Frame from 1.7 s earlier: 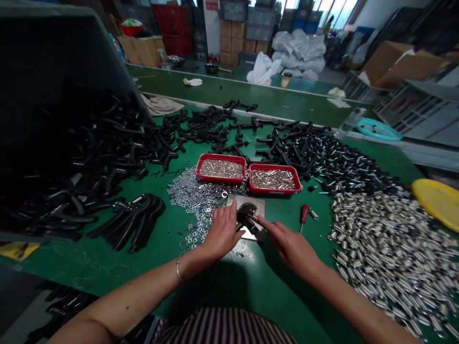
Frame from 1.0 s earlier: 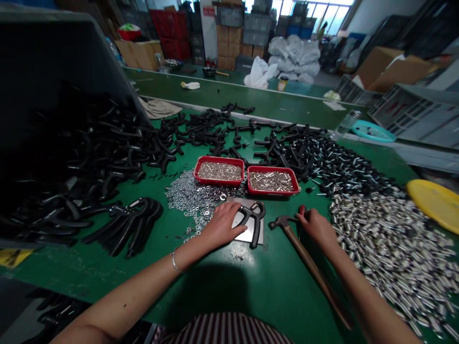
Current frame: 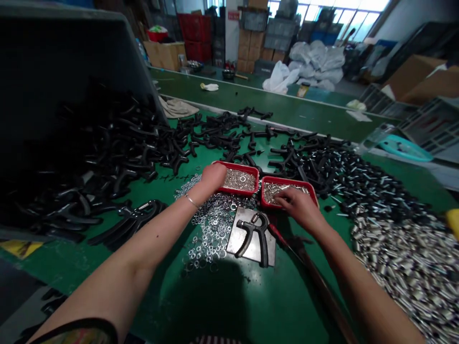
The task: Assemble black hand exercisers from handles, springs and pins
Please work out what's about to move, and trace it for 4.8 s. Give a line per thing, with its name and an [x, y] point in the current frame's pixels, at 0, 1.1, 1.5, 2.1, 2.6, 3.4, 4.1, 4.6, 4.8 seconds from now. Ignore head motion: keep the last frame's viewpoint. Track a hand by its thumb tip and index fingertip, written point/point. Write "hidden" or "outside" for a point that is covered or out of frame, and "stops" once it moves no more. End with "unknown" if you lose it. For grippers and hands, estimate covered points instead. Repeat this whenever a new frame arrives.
wooden-handled claw hammer: [320, 282] [320, 282] [320, 282] [320, 282] [320, 282] [321, 282] [322, 281] [304, 263] [287, 257]
left hand: [220, 171]/[222, 171] [226, 175]/[228, 174] [256, 224]/[252, 224] [256, 231]/[257, 227] [255, 225]/[255, 226] [255, 228]/[253, 228] [235, 184]/[237, 184] [228, 173]/[228, 173] [236, 178]/[239, 178]
right hand: [276, 197]/[275, 199] [242, 177]/[241, 179] [244, 177]/[241, 177] [265, 221]/[265, 224] [258, 228]/[261, 230] [284, 245]/[278, 233] [323, 283]/[322, 274] [305, 270]/[298, 272] [285, 259]/[286, 268]

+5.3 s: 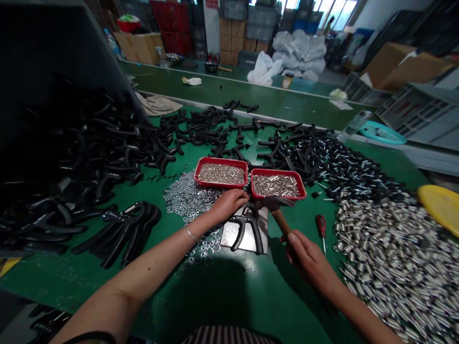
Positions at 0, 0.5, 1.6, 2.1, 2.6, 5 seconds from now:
black hand exerciser: [247, 226] [249, 227] [249, 228] [252, 230] [84, 236] hidden
bunch of black hand exercisers: [126, 229] [126, 229] [126, 229] [126, 229] [126, 229] [80, 317]
left hand: [247, 200]/[249, 201] [249, 205]/[248, 206] [239, 225]/[235, 226] [245, 235]/[240, 231] [90, 237]/[97, 228] outside/[100, 325]

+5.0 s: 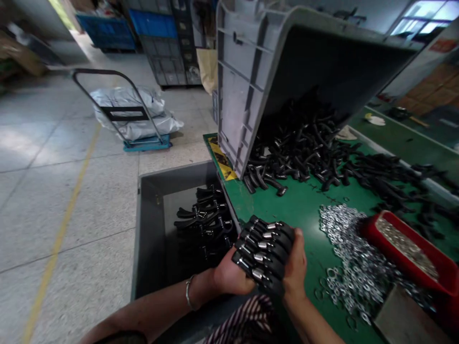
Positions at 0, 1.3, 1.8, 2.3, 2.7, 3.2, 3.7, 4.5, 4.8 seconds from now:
bunch of black hand exercisers: [263, 252] [200, 200] [199, 197] hidden hidden hidden hidden hidden hidden
right hand: [286, 234]/[273, 226] [198, 204]/[196, 198] unknown

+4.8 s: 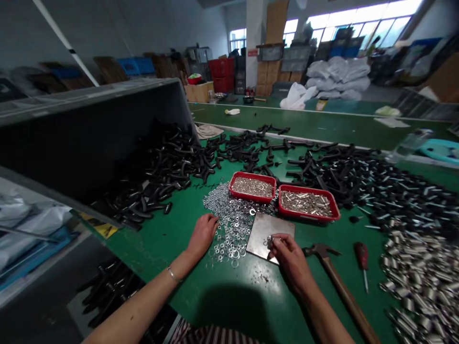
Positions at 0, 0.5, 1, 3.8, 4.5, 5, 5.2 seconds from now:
silver coil spring: [270, 242] [274, 241] [274, 241] [261, 223] [282, 237] [288, 239] [276, 243]
black curved plastic handle: hidden hidden hidden hidden [240, 234] [256, 250] [263, 258]
left hand: [219, 223]/[220, 219] [219, 228]/[225, 222] [251, 228]/[253, 227] unknown
right hand: [277, 242]/[275, 238] [281, 240]/[278, 237] [280, 240]/[278, 240] [262, 223]/[265, 221] [283, 236]/[287, 233] [286, 240]/[288, 237] [281, 236]/[278, 234]

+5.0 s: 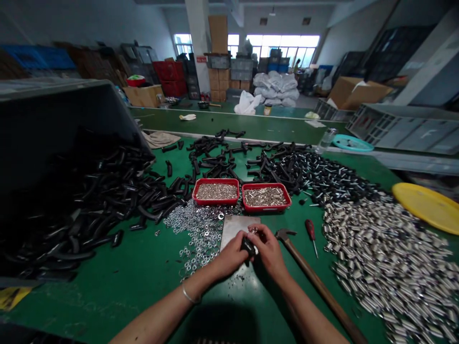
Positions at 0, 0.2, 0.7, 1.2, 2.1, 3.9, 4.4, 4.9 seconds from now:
silver coil spring: [253, 233] [245, 241] [193, 218] [212, 211] [235, 221] [239, 218] [240, 221] [233, 225]
black curved plastic handle: [228, 253] [235, 259] [198, 241] [221, 228] [242, 241] [239, 232] [245, 239] [241, 245]
right hand: [251, 235]/[253, 232] [246, 233]/[245, 231] [219, 216]/[218, 219] [234, 211]/[232, 212] [245, 240]/[245, 236] [254, 242]/[252, 236] [255, 231]/[248, 251] [244, 242]/[244, 253]

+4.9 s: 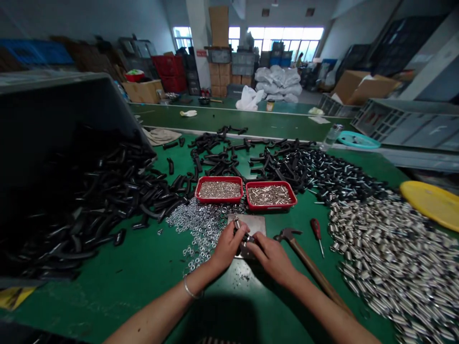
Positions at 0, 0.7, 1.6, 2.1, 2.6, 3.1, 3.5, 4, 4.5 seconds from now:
wooden-handled claw hammer: [313, 269] [313, 269] [303, 259] [291, 271] [290, 270] [297, 279] [304, 274] [304, 272] [279, 249]
silver coil spring: [237, 225] [237, 231] [257, 229] [257, 229] [257, 229] [257, 229] [257, 229] [257, 229] hidden
black curved plastic handle: [244, 245] [243, 246] [240, 231] [240, 231] [240, 231] [242, 228] [245, 232] stops
left hand: [244, 227]/[246, 230] [243, 230]/[245, 232] [198, 205]/[199, 206] [259, 196]/[259, 198] unknown
right hand: [249, 242]/[248, 253] [251, 243]/[252, 247] [300, 258]/[295, 245] [283, 248]/[281, 236] [282, 253]/[286, 238] [287, 249]/[289, 238] [291, 248]/[286, 255] [291, 246]/[287, 255] [273, 242]/[276, 252]

